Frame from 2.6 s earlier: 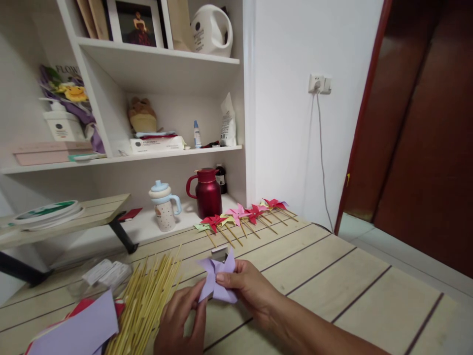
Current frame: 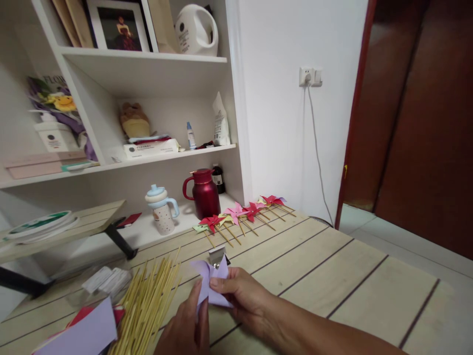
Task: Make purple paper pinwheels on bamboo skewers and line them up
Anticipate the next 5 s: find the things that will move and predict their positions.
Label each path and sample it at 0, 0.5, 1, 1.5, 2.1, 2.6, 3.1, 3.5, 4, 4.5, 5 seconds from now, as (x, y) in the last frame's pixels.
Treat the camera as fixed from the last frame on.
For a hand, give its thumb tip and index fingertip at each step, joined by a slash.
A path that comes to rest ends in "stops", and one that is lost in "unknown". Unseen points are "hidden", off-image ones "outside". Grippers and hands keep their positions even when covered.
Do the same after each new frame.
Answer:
purple paper pinwheel: (211, 282) (210, 282) (210, 284) (209, 284) (209, 288) (207, 307) (206, 309) (220, 264) (220, 267) (216, 273) (220, 267)
left hand: (200, 303)/(200, 282) (204, 305)/(203, 289) (203, 304)/(206, 289) (201, 298)/(195, 281) (200, 302)/(200, 296) (192, 321)/(197, 305) (202, 315)/(203, 304) (183, 297)/(177, 285) (107, 316)/(109, 303) (135, 351)/outside (168, 285)/(171, 291)
right hand: (210, 288)/(210, 283) (209, 288)/(210, 284) (208, 291)/(210, 287) (210, 287)/(206, 284) (206, 292)/(210, 290) (205, 307)/(204, 294) (206, 298)/(205, 304) (217, 266)/(224, 260) (217, 269)/(224, 263) (214, 278)/(220, 267) (218, 271)/(224, 262)

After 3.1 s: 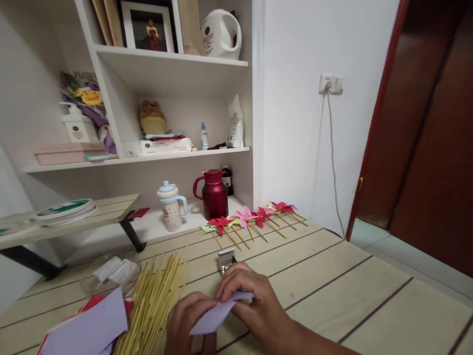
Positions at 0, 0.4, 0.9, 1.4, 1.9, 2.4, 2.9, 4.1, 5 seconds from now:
purple paper pinwheel: (220, 310) (234, 266) (233, 269) (229, 274) (233, 269) (234, 270) (238, 262) (240, 259) (241, 258)
left hand: (213, 316)/(216, 305) (197, 295)/(190, 282) (127, 304)/(126, 291) (146, 343)/(158, 352) (179, 281)/(181, 288) (178, 300)/(179, 305) (188, 300)/(190, 306) (208, 307)/(211, 313) (182, 345)/(189, 334)
right hand: (220, 298)/(220, 305) (231, 267)/(237, 262) (231, 271)/(236, 265) (228, 279)/(232, 269) (232, 273)/(237, 264) (233, 274)/(238, 266) (238, 265)/(240, 258) (241, 262)/(240, 255) (242, 262)/(241, 256)

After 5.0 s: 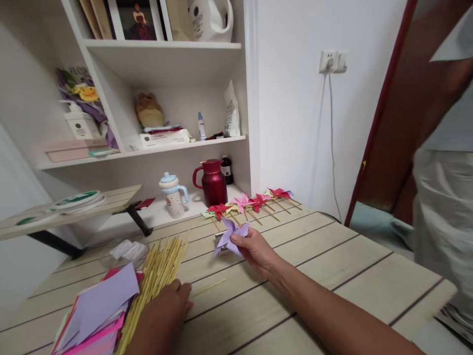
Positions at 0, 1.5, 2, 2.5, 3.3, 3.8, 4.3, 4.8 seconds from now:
bamboo skewer: (201, 290) (216, 302) (214, 278) (211, 274) (217, 275) (218, 281) (214, 269) (219, 282)
left hand: (184, 304)/(190, 297) (206, 289)/(215, 296) (208, 278)/(213, 279) (205, 270)/(207, 275) (210, 287)/(219, 294) (209, 284)/(215, 278) (212, 275)/(213, 280) (221, 273)/(222, 274)

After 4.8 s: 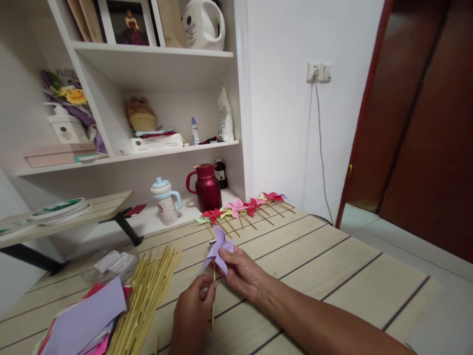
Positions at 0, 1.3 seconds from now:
purple paper pinwheel: (220, 250) (215, 279)
bamboo skewer: (214, 294) (181, 272)
left hand: (216, 283)/(216, 285) (183, 271)/(195, 263)
right hand: (219, 251)/(219, 248) (209, 286)/(217, 272)

